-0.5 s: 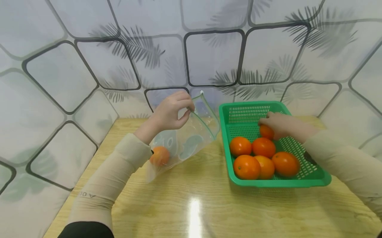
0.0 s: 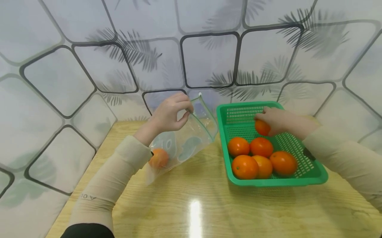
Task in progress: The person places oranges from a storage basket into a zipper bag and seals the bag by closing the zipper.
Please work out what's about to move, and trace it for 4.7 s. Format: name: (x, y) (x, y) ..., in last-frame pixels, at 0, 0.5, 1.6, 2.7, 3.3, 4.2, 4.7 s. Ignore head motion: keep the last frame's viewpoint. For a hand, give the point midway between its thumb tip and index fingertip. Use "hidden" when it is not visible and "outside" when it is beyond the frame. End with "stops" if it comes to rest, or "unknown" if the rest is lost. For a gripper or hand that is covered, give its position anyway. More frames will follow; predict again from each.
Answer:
orange: (263, 126) (257, 120) (236, 112) (216, 111) (214, 114) (210, 119) (172, 153)
right hand: (261, 128) (253, 123) (233, 115) (214, 115) (212, 117) (208, 125) (209, 121)

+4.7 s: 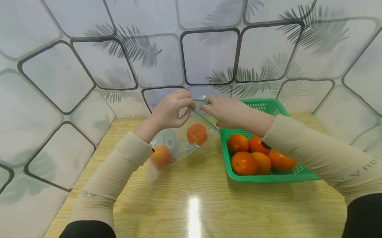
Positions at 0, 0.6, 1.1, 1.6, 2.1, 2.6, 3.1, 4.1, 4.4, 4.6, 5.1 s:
left hand: (191, 109) (190, 107) (189, 107) (189, 106) (189, 107) (189, 105) (186, 101) (185, 106) stops
right hand: (209, 118) (216, 117) (224, 117) (231, 118) (239, 119) (243, 123) (244, 125) (251, 135) (252, 138) (254, 140) (258, 143)

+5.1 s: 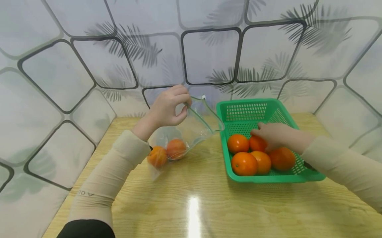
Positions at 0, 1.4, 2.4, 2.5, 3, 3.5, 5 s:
orange: (259, 143) (258, 140) (253, 130) (253, 129) (252, 123) (248, 119) (230, 111)
right hand: (259, 144) (257, 141) (253, 131) (253, 130) (252, 124) (248, 121) (230, 113)

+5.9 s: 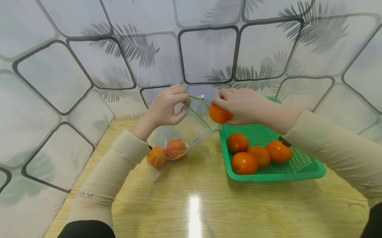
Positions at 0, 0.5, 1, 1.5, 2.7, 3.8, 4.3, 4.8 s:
orange: (221, 112) (218, 115) (217, 119) (216, 121) (162, 137) stops
right hand: (221, 114) (217, 118) (217, 120) (214, 122) (212, 123) (225, 122) (230, 125) (232, 127)

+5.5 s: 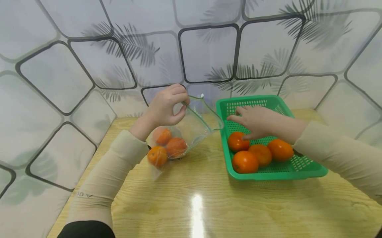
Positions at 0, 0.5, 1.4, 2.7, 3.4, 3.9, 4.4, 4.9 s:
orange: (239, 141) (239, 141) (238, 143) (237, 129) (234, 115) (226, 111) (216, 113) (210, 113)
right hand: (235, 129) (236, 138) (237, 141) (237, 130) (235, 115) (226, 112) (216, 114) (209, 115)

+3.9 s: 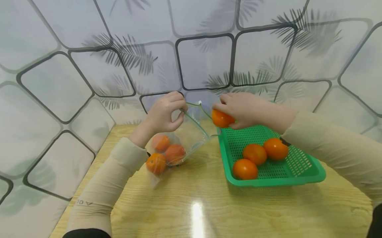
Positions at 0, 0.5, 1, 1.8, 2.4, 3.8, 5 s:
orange: (223, 117) (213, 118) (207, 119) (207, 126) (190, 145) stops
right hand: (223, 118) (214, 120) (206, 121) (206, 129) (209, 128) (233, 133) (250, 152)

